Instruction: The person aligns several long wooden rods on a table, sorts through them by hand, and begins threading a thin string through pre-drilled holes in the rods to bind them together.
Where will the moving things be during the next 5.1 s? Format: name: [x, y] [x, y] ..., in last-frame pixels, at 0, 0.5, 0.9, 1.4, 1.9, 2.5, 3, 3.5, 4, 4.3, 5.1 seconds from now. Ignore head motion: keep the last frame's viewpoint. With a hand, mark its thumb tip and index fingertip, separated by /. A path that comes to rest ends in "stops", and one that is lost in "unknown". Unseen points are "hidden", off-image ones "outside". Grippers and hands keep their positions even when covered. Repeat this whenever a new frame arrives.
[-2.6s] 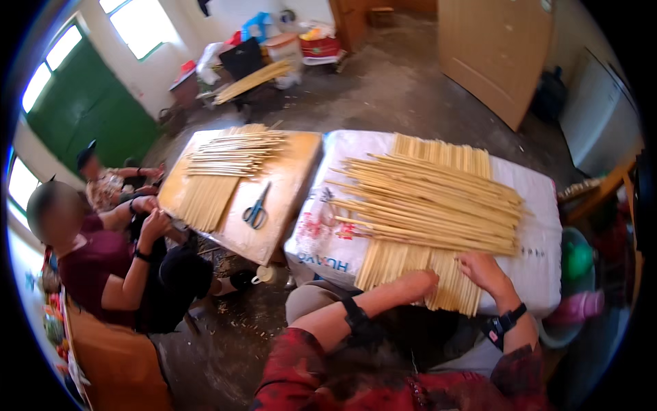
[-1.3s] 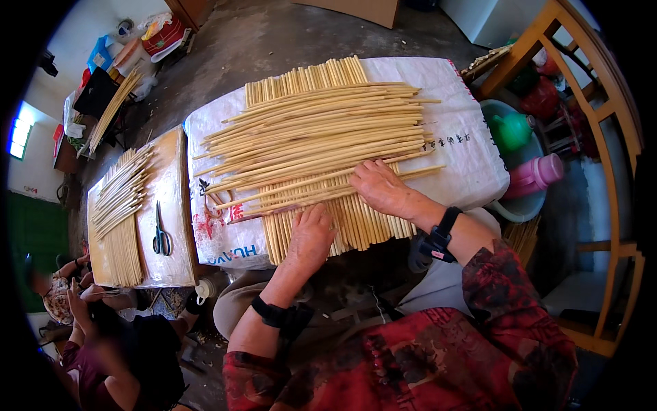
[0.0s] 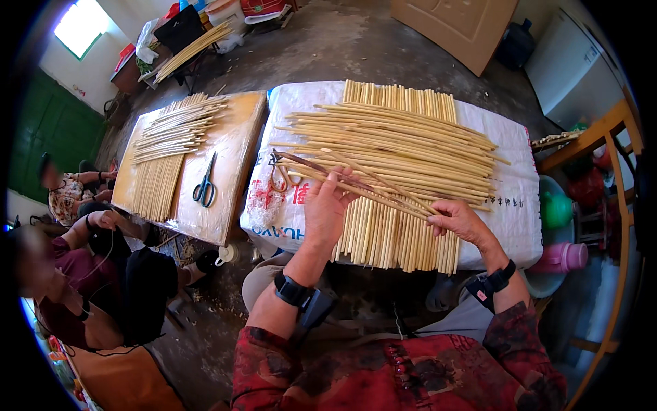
dark-tipped wooden rod: [361, 186] [396, 198] [402, 186] [414, 182] [510, 163] [530, 280] [475, 337] [485, 267] [226, 391] [192, 352] [278, 335]
pale wooden rod: [359, 192] [395, 201] [399, 190] [385, 191] [376, 195] hidden hidden hidden hidden hidden hidden
left hand: [333, 175]/[340, 168] [333, 165]/[339, 163] [344, 156]/[355, 157] [360, 176]/[366, 174] [338, 186]/[345, 184] [328, 191]/[332, 192] [351, 206]/[355, 208] [444, 319]/[452, 298] [208, 394]/[214, 382] [216, 358]/[223, 356] [263, 322]/[266, 322]
right hand: [431, 218]/[429, 221] [423, 226]/[424, 204] [450, 210]/[444, 206] [436, 195]/[436, 188] [541, 230]/[541, 220] [513, 328]/[509, 325] [463, 362]/[459, 362] [512, 326]/[520, 315] [341, 357]/[308, 362] [379, 316]/[361, 310] [426, 281]/[419, 273]

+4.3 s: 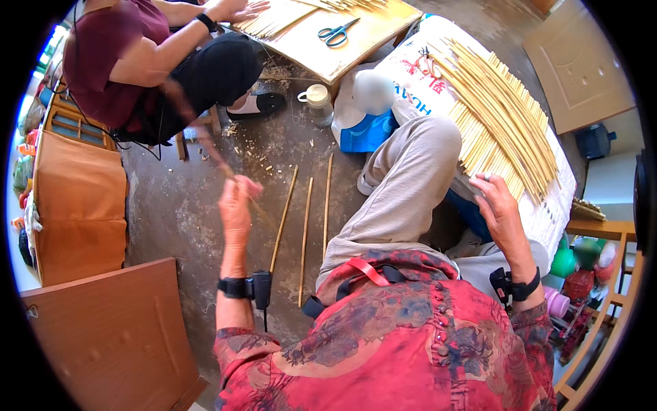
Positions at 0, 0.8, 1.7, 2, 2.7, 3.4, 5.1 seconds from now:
dark-tipped wooden rod: [218, 157] [300, 206] hidden hidden hidden hidden hidden
pile of long wooden rods: [500, 115] [500, 115] [494, 124] [495, 125] [490, 126] stops
left hand: [243, 180]/[251, 183] [297, 184]/[296, 187] [487, 149]/[493, 137] [483, 151]/[493, 134] [478, 159]/[488, 144] [482, 153]/[489, 146] [480, 160]/[489, 150]
right hand: [480, 200]/[476, 182] [496, 211]/[494, 201] [517, 155]/[517, 144] [515, 147]/[514, 142] [523, 129]/[522, 127] [521, 144]/[522, 138] [505, 120]/[505, 114]

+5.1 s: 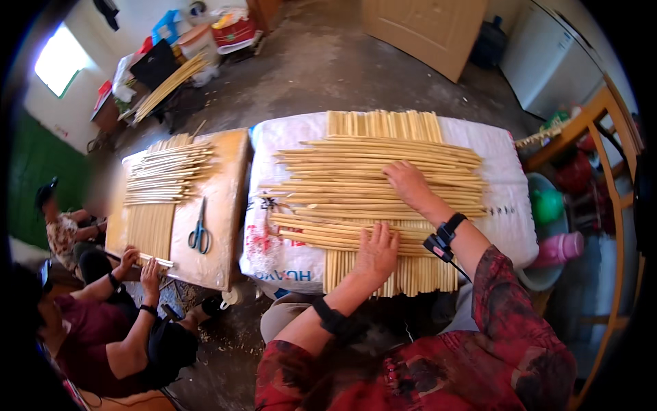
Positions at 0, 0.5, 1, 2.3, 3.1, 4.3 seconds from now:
left hand: [392, 250]/[395, 230] [391, 257]/[396, 232] [395, 256]/[399, 237] [395, 253]/[399, 235] [402, 257]/[411, 228] [415, 244]/[418, 214]
right hand: [391, 178]/[387, 170] [394, 179]/[389, 175] [401, 184]/[398, 185] [396, 174]/[394, 171] [386, 157]/[389, 140] [379, 156]/[379, 138]

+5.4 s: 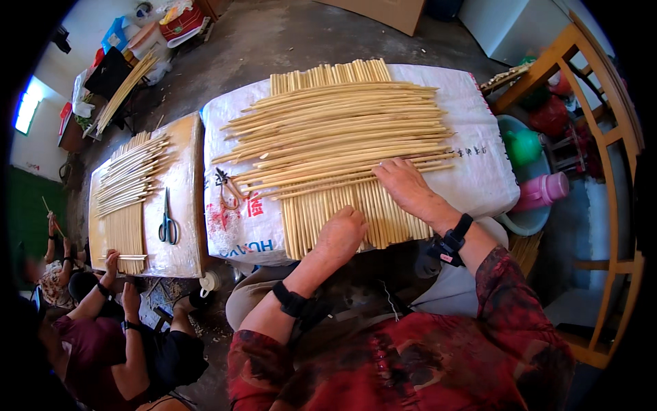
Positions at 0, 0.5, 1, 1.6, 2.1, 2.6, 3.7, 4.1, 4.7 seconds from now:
long pale wooden rod: [361, 181] [354, 188] [339, 180] [361, 165] [371, 166] [355, 168] [346, 173] [355, 181] [460, 99]
long pale wooden rod: [351, 177] [342, 176] [328, 186] [355, 171] [370, 171] [357, 174] [346, 179] [351, 189] [352, 181]
left hand: [365, 227]/[360, 226] [368, 217]/[365, 211] [325, 172]/[338, 167] [303, 171]/[316, 165] [301, 177]/[312, 171] [298, 177]/[309, 171] [329, 173]/[340, 165] [348, 183]/[359, 172] [339, 180]/[346, 161]
right hand: [385, 181]/[381, 177] [385, 183]/[384, 181] [377, 198]/[372, 205] [392, 183]/[383, 181] [423, 150]/[406, 150] [427, 150]/[417, 148] [389, 185]/[384, 182] [376, 186]/[373, 172] [503, 101]/[492, 97]

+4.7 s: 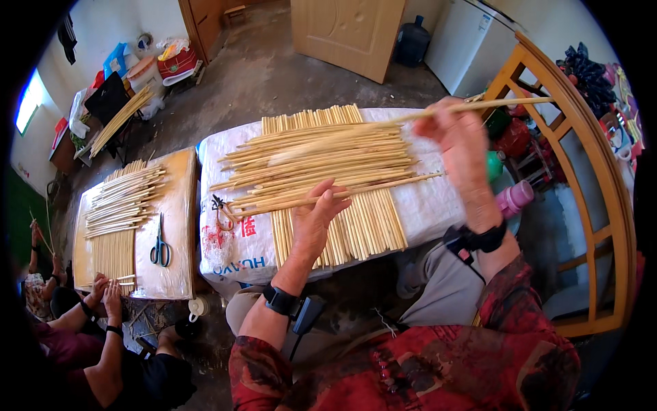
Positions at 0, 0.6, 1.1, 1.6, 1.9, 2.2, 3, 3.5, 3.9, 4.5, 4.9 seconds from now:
long pale wooden rod: [411, 117] [340, 180] [351, 193] [343, 204] [332, 208] [330, 210] [339, 202] [344, 207] [351, 206] [341, 211] [351, 209]
long pale wooden rod: [337, 194] [337, 187] [352, 198] [342, 211] [333, 213] [329, 213] [341, 207] [344, 211] [350, 210] [345, 215] [351, 212]
left hand: [326, 192]/[331, 179] [301, 191]/[303, 180] [298, 204]/[301, 199] [287, 215]/[300, 210] [303, 208]/[315, 206] [309, 209]/[321, 205] [289, 206]/[299, 202] [292, 211]/[304, 207] [291, 215]/[303, 212] [305, 215]/[317, 210] [301, 217]/[310, 212]
right hand: [440, 113]/[434, 112] [382, 188]/[368, 205] [396, 181]/[384, 182] [389, 193]/[380, 192] [398, 190]/[388, 192] [394, 190]/[385, 200] [394, 189]/[386, 190] [391, 195]/[382, 196] [392, 193]/[382, 195] [400, 195]/[394, 195] [400, 197]/[394, 196]

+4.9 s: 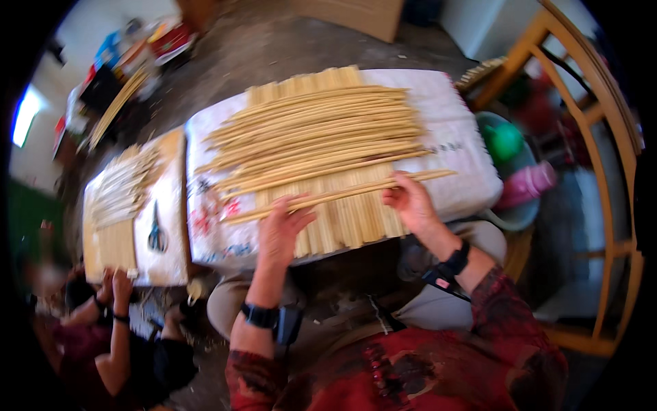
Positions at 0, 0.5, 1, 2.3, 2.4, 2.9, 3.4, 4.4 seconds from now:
long pale wooden rod: [341, 191] [352, 189] [356, 189] [324, 194] [325, 194] [330, 196] [374, 124] [329, 187]
long pale wooden rod: [341, 195] [353, 194] [357, 194] [325, 199] [326, 199] [332, 203] [334, 206] [327, 193]
left hand: [281, 203]/[293, 196] [268, 205]/[280, 199] [265, 205]/[277, 199] [295, 199]/[303, 192] [296, 197]/[305, 191] [302, 200]/[311, 191] [309, 204]/[318, 189] [281, 196]/[288, 187]
right hand: [401, 176]/[394, 174] [402, 175]/[385, 174] [398, 181]/[382, 177] [404, 176]/[394, 174] [403, 176]/[393, 175] [352, 206]/[347, 196] [412, 129]/[411, 126] [388, 203]/[379, 209]

